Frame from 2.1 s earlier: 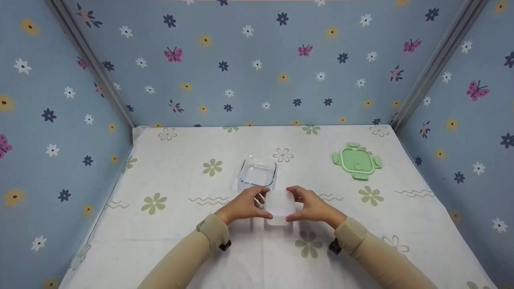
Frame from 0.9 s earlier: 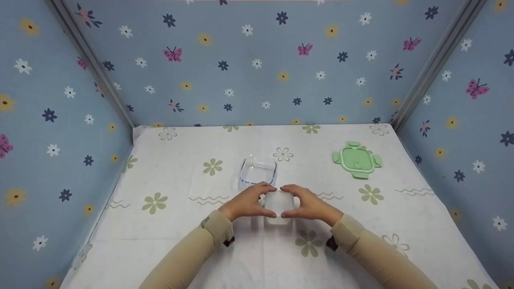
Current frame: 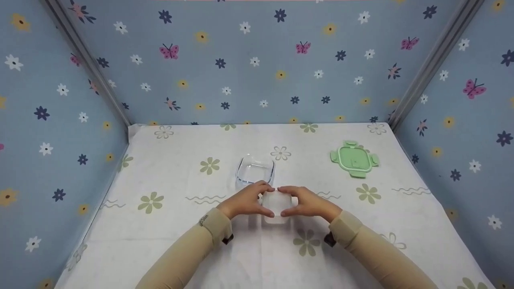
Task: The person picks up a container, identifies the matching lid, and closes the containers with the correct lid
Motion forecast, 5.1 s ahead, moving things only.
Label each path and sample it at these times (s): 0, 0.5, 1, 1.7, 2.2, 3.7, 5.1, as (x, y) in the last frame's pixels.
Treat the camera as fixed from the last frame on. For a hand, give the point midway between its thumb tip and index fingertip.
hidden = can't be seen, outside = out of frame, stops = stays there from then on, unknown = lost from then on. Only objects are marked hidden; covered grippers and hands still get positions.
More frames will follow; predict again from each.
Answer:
left hand: (270, 199) (270, 199) (270, 199) (265, 195) (263, 194) (266, 187) (261, 187)
right hand: (273, 197) (273, 198) (273, 198) (276, 196) (279, 194) (277, 187) (281, 189)

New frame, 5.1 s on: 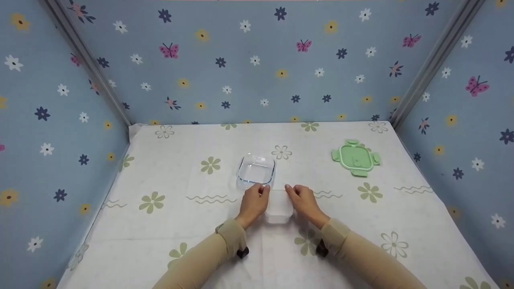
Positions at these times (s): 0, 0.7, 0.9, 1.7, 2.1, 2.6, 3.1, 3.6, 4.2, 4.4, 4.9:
small white lidded plastic container: (278, 206) (278, 205) (278, 205) (278, 206) (278, 206) (278, 206) (278, 205) (277, 204) (268, 203) (263, 203) (255, 201)
left hand: (262, 187) (264, 186) (264, 187) (268, 188) (270, 196) (269, 200) (269, 199) (267, 197) (259, 196) (255, 196) (246, 195)
right hand: (282, 188) (282, 188) (281, 188) (282, 186) (283, 188) (283, 190) (283, 191) (281, 189) (273, 187) (269, 187) (261, 186)

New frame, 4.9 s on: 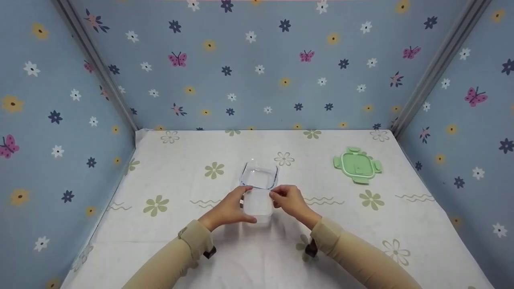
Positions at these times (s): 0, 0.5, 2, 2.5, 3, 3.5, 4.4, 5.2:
small white lidded plastic container: (258, 206) (248, 205) (220, 201) (215, 203) stops
left hand: (249, 199) (239, 198) (211, 193) stops
right hand: (264, 191) (255, 191) (227, 190) (222, 193) (221, 195) (222, 194) (239, 183) (255, 182)

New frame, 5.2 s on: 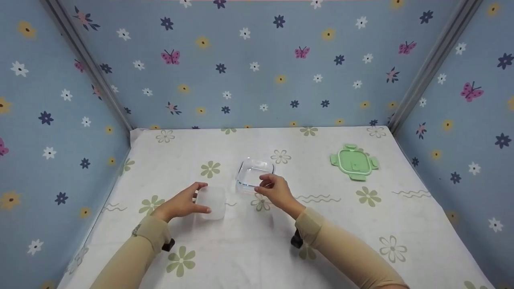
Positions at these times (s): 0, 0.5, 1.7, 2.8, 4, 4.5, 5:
right hand: (251, 181) (259, 179) (265, 173) (264, 171) (267, 171) stops

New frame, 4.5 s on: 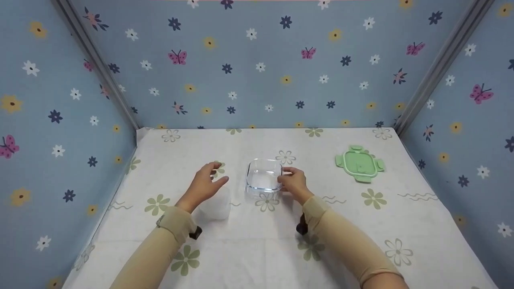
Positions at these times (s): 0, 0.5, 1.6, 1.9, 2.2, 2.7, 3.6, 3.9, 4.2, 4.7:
clear square glass container: (264, 177) (266, 177) (272, 181) (275, 184) (278, 186) (280, 190) (285, 201) (286, 203) stops
left hand: (219, 167) (234, 164) (253, 173) (253, 177) (254, 180) (257, 185) (262, 194) (263, 196) stops
right hand: (274, 171) (276, 171) (283, 175) (286, 176) (287, 178) (291, 184) (296, 194) (296, 196) stops

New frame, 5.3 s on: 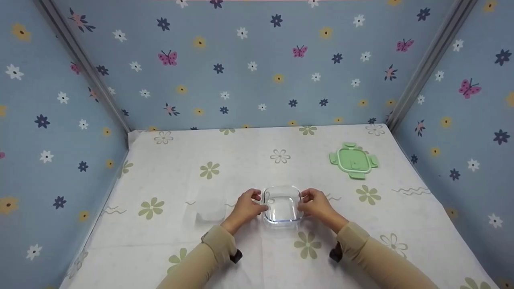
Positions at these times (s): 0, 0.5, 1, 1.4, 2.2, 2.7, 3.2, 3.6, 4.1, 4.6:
right hand: (293, 199) (294, 195) (305, 186) (313, 180) (330, 176) (336, 173) (342, 172) (345, 170) stops

